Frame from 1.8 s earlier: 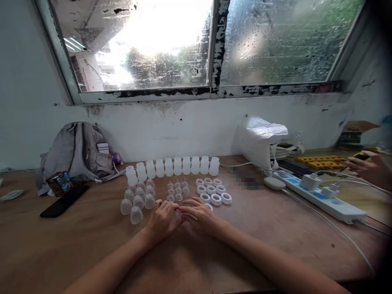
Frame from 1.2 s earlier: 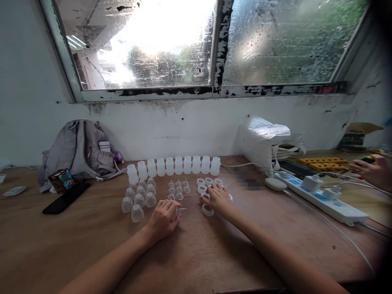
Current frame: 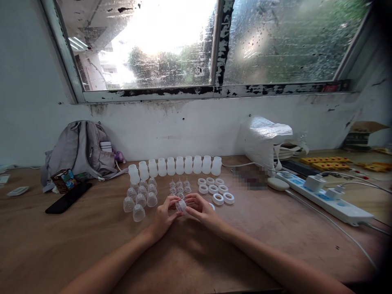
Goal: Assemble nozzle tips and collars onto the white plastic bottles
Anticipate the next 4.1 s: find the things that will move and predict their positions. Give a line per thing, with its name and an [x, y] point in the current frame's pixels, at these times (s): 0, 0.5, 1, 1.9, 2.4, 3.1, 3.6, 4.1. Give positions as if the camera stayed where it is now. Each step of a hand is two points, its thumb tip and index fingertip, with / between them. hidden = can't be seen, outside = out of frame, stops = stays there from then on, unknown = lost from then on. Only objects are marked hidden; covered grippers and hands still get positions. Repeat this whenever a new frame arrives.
white collar ring: [182, 206] [183, 216] [178, 208] [187, 213] [189, 215] [182, 209] [179, 208] [186, 194]
white collar ring: [210, 207] [210, 207] [205, 202] [204, 198] stops
clear nozzle tip: [179, 207] [182, 218] [178, 209] [186, 215] [187, 216] [182, 211] [182, 211] [191, 196]
left hand: [184, 213]/[181, 200] [188, 220]/[184, 214] [180, 204]/[180, 201] [188, 220]/[190, 207] [189, 224]/[190, 213] [178, 211]/[182, 205] [185, 210]/[183, 214] [163, 188]/[162, 177]
right hand: [188, 208]/[187, 199] [188, 214]/[187, 217] [202, 206]/[210, 212] [189, 211]/[191, 211] [191, 214]/[192, 210] [185, 211]/[182, 203] [185, 218]/[188, 225] [195, 199]/[196, 205]

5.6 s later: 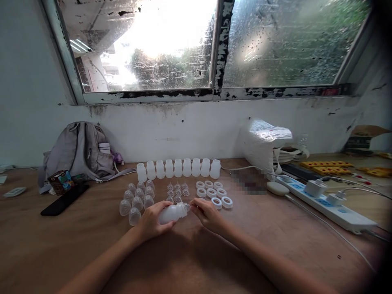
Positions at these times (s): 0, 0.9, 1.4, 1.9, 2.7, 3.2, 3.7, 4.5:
white plastic bottle: [171, 214] [173, 220] [173, 218] [173, 222] [186, 225] [193, 217] [185, 205] [197, 196]
white collar ring: [184, 210] [184, 216] [183, 213] [183, 206] [195, 204] [199, 198] [183, 187] [183, 202]
clear nozzle tip: [189, 208] [188, 214] [188, 211] [187, 202] [197, 200] [202, 193] [181, 180] [177, 203]
left hand: [173, 222]/[174, 206] [175, 228]/[178, 211] [176, 227]/[177, 208] [178, 215]/[180, 213] [194, 222]/[200, 223] [203, 222]/[202, 216] [185, 197]/[190, 196] [152, 201]/[153, 197]
right hand: [192, 207]/[191, 211] [189, 206]/[198, 219] [189, 205]/[198, 221] [190, 212]/[186, 198] [192, 199]/[184, 199] [195, 196]/[194, 199] [192, 202]/[191, 189] [202, 189]/[199, 186]

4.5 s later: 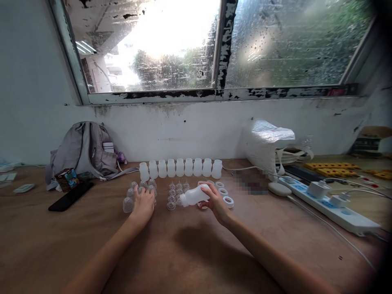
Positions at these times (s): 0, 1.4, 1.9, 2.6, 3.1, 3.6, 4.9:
white plastic bottle: [198, 194] [198, 199] [202, 206] [179, 207] [183, 226] [184, 224] [184, 217]
white collar ring: [184, 199] [182, 201] [185, 208] [192, 214] [183, 239] [187, 239] [185, 203]
clear nozzle tip: [179, 201] [175, 202] [178, 209] [198, 218] [183, 249] [188, 250] [185, 196]
clear dome cap: [150, 201] [172, 202] [176, 209] [198, 218] [184, 251] [189, 252] [185, 195]
left hand: [154, 198]/[155, 195] [177, 206]/[176, 197] [181, 216]/[180, 204] [179, 188]/[182, 187] [181, 210]/[188, 209] [177, 223]/[190, 209] [187, 201]/[184, 189]
right hand: [203, 187]/[200, 184] [204, 190]/[204, 191] [208, 198]/[204, 199] [185, 215]/[187, 216] [191, 217]/[187, 215] [197, 221]/[188, 215] [191, 209]/[188, 208]

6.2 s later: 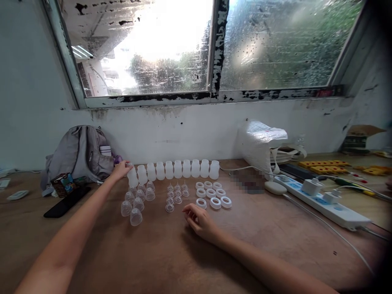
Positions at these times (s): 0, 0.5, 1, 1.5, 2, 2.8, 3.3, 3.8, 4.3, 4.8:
white collar ring: [201, 203] [201, 203] [201, 203] [190, 204] [182, 216] [183, 214] [186, 213] [186, 214] [188, 215] [185, 208]
clear nozzle tip: [170, 207] [170, 207] [171, 208] [182, 210] [176, 206] [180, 212] [185, 215] [186, 216] [186, 217] [182, 204]
left hand: [132, 166]/[130, 163] [135, 166]/[128, 158] [176, 210]/[171, 203] [183, 218]/[183, 208] [174, 215]/[179, 201] [181, 207]/[181, 210] [187, 216]/[188, 211] [185, 220]/[187, 210] [187, 224]/[189, 210] [184, 215]/[177, 202]
right hand: [189, 217]/[184, 214] [190, 216]/[184, 212] [202, 207]/[202, 200] [191, 209]/[191, 201] [185, 224]/[180, 203] [185, 219]/[182, 211] [188, 213]/[191, 213] [189, 213]/[189, 208] [190, 215]/[189, 210] [185, 213]/[184, 203]

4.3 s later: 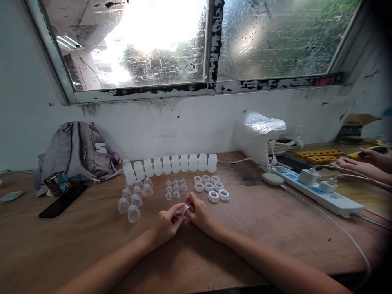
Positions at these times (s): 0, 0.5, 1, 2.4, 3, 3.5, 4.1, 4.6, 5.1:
white plastic bottle: [139, 170] [139, 170] [139, 170] [178, 203] [175, 209] [171, 211] [173, 213] [172, 210] [172, 207]
white collar ring: [186, 210] [182, 203] [185, 201] [189, 195] [187, 195] [185, 201] [187, 207] [185, 205] [185, 201]
clear nozzle tip: [184, 212] [179, 199] [183, 201] [193, 191] [192, 191] [192, 197] [193, 205] [191, 202] [190, 198]
left hand: [185, 219]/[187, 204] [182, 210]/[175, 197] [159, 176]/[159, 168] [184, 210]/[177, 188] [178, 206]/[177, 199] [170, 198]/[176, 206] [171, 202]/[177, 206] [169, 202]/[175, 202] [178, 217]/[176, 193]
right hand: [189, 210]/[187, 205] [183, 208]/[182, 198] [183, 206]/[192, 205] [191, 196]/[195, 185] [190, 197]/[190, 190] [190, 209]/[183, 193] [186, 199]/[192, 212] [191, 197]/[195, 203] [192, 193]/[193, 201]

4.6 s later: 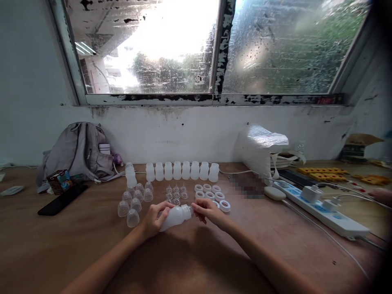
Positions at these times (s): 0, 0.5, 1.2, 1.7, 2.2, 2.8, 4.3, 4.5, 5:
white plastic bottle: [173, 217] [173, 214] [185, 235] [186, 230] [186, 220] [190, 210] [195, 208] [197, 211] [195, 214]
white collar ring: [186, 212] [186, 208] [195, 213] [196, 214] [192, 208] [185, 192] [179, 204] [180, 209] [179, 210]
clear nozzle tip: [192, 211] [192, 206] [199, 206] [200, 211] [194, 205] [183, 186] [172, 202] [174, 208] [172, 208]
clear dome cap: [148, 194] [148, 194] [148, 194] [148, 194] [148, 194] hidden [170, 202] [172, 208] [171, 208]
left hand: [170, 208]/[176, 209] [179, 225]/[178, 200] [188, 239]/[196, 231] [192, 247]/[197, 231] [190, 231]/[188, 207] [160, 194]/[161, 185] [170, 203]/[170, 199] [174, 209]/[171, 206] [175, 209]/[172, 203]
right hand: [192, 205]/[196, 212] [193, 202]/[194, 209] [195, 214]/[182, 208] [192, 222]/[187, 216] [187, 217]/[182, 203] [187, 208]/[186, 199] [195, 204]/[193, 204] [199, 198]/[195, 208] [199, 203]/[193, 209]

